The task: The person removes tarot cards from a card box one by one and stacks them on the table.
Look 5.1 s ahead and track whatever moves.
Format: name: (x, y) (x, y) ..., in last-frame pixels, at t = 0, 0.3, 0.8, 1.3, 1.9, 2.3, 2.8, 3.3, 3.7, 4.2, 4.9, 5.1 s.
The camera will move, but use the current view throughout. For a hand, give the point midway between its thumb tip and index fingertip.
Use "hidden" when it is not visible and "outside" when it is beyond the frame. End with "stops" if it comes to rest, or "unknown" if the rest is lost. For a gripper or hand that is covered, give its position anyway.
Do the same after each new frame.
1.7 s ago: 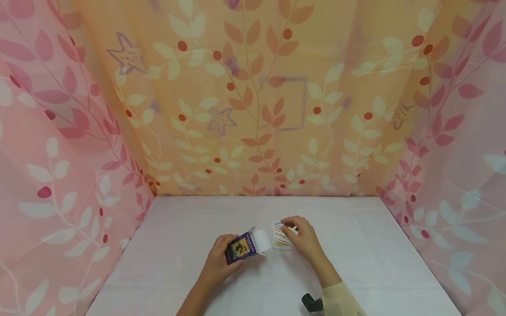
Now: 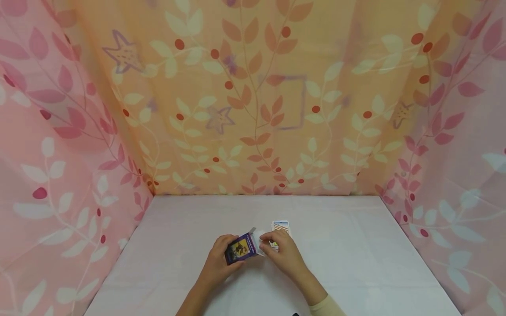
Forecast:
right hand: (259, 244) (258, 246) (257, 247) (257, 247) (258, 248) (258, 248) (259, 246) (261, 245) (262, 243) (265, 241) (270, 238) (271, 236)

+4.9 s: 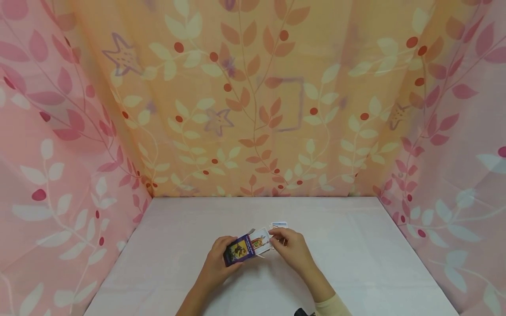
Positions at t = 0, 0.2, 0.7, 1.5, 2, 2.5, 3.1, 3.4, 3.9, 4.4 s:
tarot card with orange and yellow figure: (259, 241) (261, 240) (264, 239) (269, 236) (273, 234) (276, 230) (281, 225) (284, 225) (283, 227) (282, 229)
right hand: (269, 239) (270, 237) (276, 234) (284, 229) (287, 226) (289, 219) (288, 211) (288, 209) (285, 211) (283, 214)

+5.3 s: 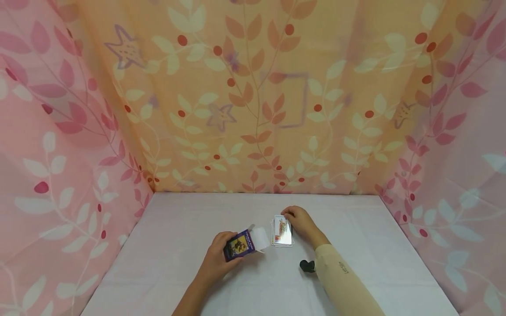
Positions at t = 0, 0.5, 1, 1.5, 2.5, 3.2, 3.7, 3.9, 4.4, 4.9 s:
purple tarot card box: (239, 245) (239, 245) (239, 245) (239, 246) (239, 245) (240, 244) (233, 237) stops
left hand: (239, 248) (239, 248) (239, 248) (239, 248) (239, 248) (241, 247) (233, 240) stops
right hand: (283, 216) (282, 217) (281, 218) (281, 218) (282, 217) (284, 223) (288, 229) (290, 231) (296, 235) (302, 238)

